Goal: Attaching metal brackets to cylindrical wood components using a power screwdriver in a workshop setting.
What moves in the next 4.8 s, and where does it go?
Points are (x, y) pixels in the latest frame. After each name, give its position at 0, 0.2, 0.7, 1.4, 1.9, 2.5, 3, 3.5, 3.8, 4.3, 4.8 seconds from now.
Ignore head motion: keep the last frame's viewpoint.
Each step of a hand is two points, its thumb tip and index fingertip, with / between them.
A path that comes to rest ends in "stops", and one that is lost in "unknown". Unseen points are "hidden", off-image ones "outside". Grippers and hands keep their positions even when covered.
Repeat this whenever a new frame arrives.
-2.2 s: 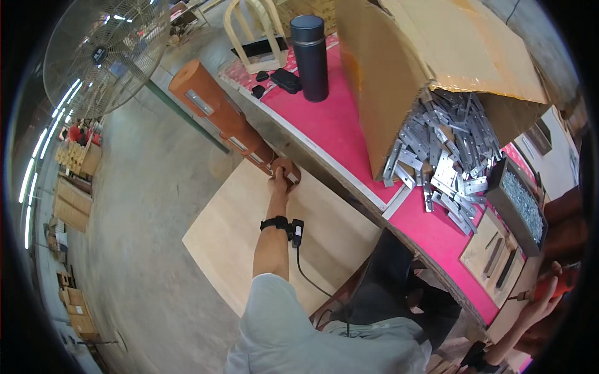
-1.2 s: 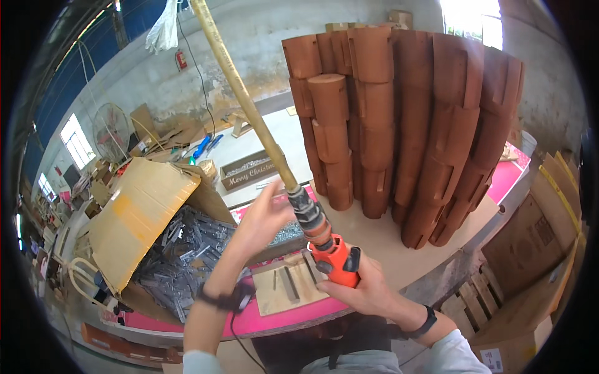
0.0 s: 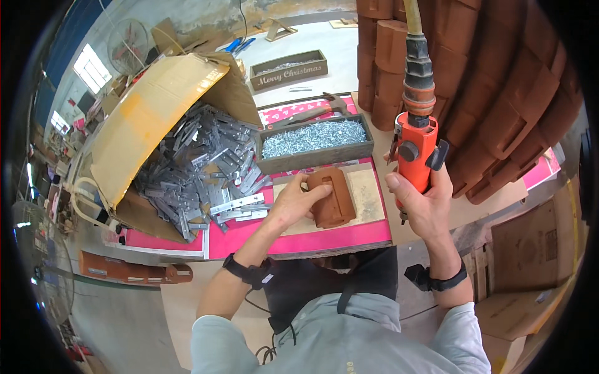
orange power screwdriver: (416, 154) (411, 158) (413, 153) (410, 160) (404, 159) (404, 161) (404, 159) (398, 162) (396, 160) (396, 161) (393, 155)
flat metal bracket: hidden hidden hidden hidden hidden (260, 182) (331, 198) (334, 207) (338, 211) (331, 195) (331, 187)
left hand: (329, 186)/(314, 178) (329, 185)/(313, 177) (330, 177)/(315, 172) (319, 180)/(303, 169) (252, 196)/(252, 187) (261, 193)/(262, 180) (332, 222)/(341, 208) (341, 236)/(340, 228) (340, 229)/(338, 222) (339, 219)/(334, 204) (338, 206)/(328, 176)
right hand: (387, 178)/(402, 143) (379, 183)/(394, 147) (387, 176)/(395, 150) (382, 181)/(395, 152) (380, 182)/(388, 154) (377, 183)/(390, 152) (380, 185)/(390, 152) (369, 184)/(385, 160) (367, 185)/(383, 157) (368, 186)/(384, 157) (365, 180)/(381, 149)

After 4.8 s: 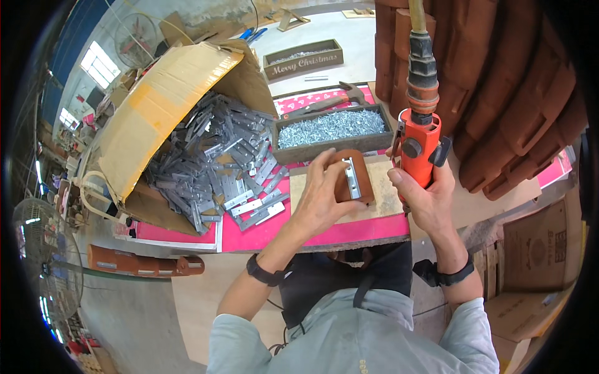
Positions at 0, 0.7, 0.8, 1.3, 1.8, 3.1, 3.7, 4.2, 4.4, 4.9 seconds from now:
orange power screwdriver: (417, 147) (419, 138) (418, 137) (404, 98) (354, 71) (338, 77) (338, 83) (347, 87) (350, 87) (353, 94)
small silver screw: hidden hidden hidden (310, 128) (337, 170) (346, 165) (346, 167) hidden hidden hidden
left hand: (357, 198)/(348, 167) (318, 141)/(315, 136) (316, 137)/(313, 133) (308, 128)/(309, 126) (338, 175)/(334, 160) (342, 170)/(337, 152) (342, 170)/(339, 155) (354, 192)/(342, 156) stops
right hand: (390, 172)/(405, 140) (391, 163)/(405, 138) (392, 161)/(405, 136) (376, 126)/(391, 100) (326, 99)/(342, 76) (315, 103)/(335, 79) (316, 107)/(335, 87) (321, 111)/(342, 91) (322, 114)/(341, 95) (328, 117)/(343, 98)

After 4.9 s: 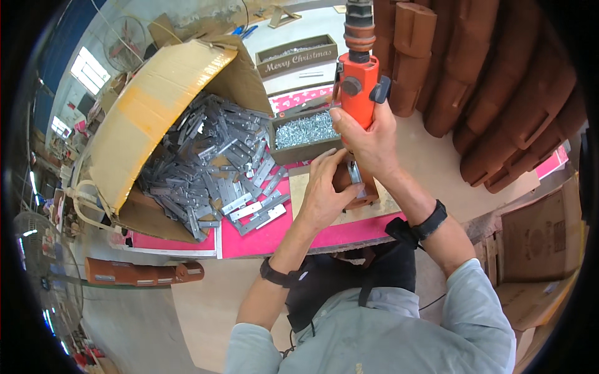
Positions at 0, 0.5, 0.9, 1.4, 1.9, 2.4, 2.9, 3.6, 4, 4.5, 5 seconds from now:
orange power screwdriver: (358, 89) (400, 80) (413, 91) (398, 85) (371, 81) (364, 82) (361, 86) (359, 94) stops
flat metal bracket: (357, 179) (366, 188) stops
small silver screw: hidden hidden hidden (306, 119) (347, 181) (352, 184) (352, 182) (355, 180) hidden hidden hidden
left hand: (358, 188)/(346, 151) (310, 134)/(308, 125) (310, 138)/(305, 133) (304, 123)/(304, 120) (346, 186)/(342, 167) (351, 189)/(344, 167) (351, 187)/(346, 166) (351, 184)/(348, 167) (351, 186)/(349, 170) stops
right hand: (332, 113)/(347, 93) (371, 101)/(383, 78) (387, 111)/(397, 90) (371, 107)/(384, 83) (338, 111)/(351, 85) (333, 114)/(348, 89) (332, 117)/(348, 90) (335, 121)/(354, 99) (333, 125)/(354, 104) stops

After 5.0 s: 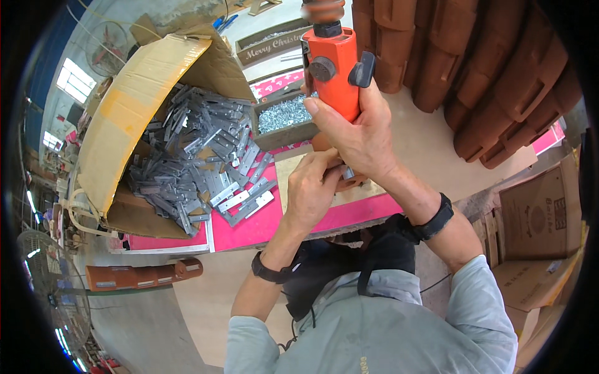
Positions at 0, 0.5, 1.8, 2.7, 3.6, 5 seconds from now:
orange power screwdriver: (333, 73) (348, 77) (399, 87) (386, 90) (391, 94) (393, 92)
flat metal bracket: (346, 170) (336, 163) hidden hidden hidden hidden
flat metal bracket: hidden hidden hidden hidden (244, 146) (345, 165)
left hand: (336, 169)/(337, 152) (350, 184)/(333, 139) (345, 186)/(340, 154) (345, 191)/(325, 133) (247, 157)/(238, 141) (339, 157)/(331, 142)
right hand: (308, 106)/(328, 78) (316, 111)/(331, 80) (373, 110)/(383, 84) (365, 114)/(369, 85) (367, 118)/(375, 89) (369, 118)/(379, 90)

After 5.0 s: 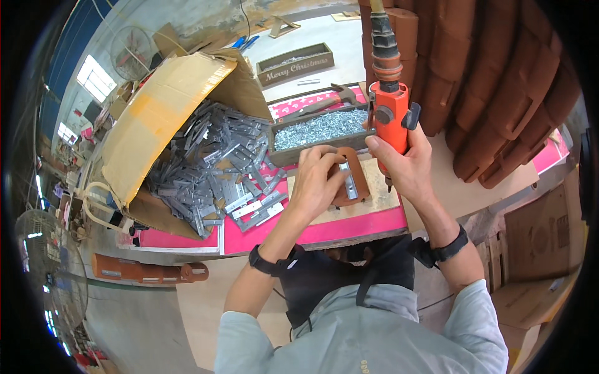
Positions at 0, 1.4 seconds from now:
orange power screwdriver: (390, 117) (377, 102)
left hand: (345, 175)/(339, 161) (318, 141)/(317, 139)
right hand: (369, 139)/(379, 115) (358, 124)/(366, 100)

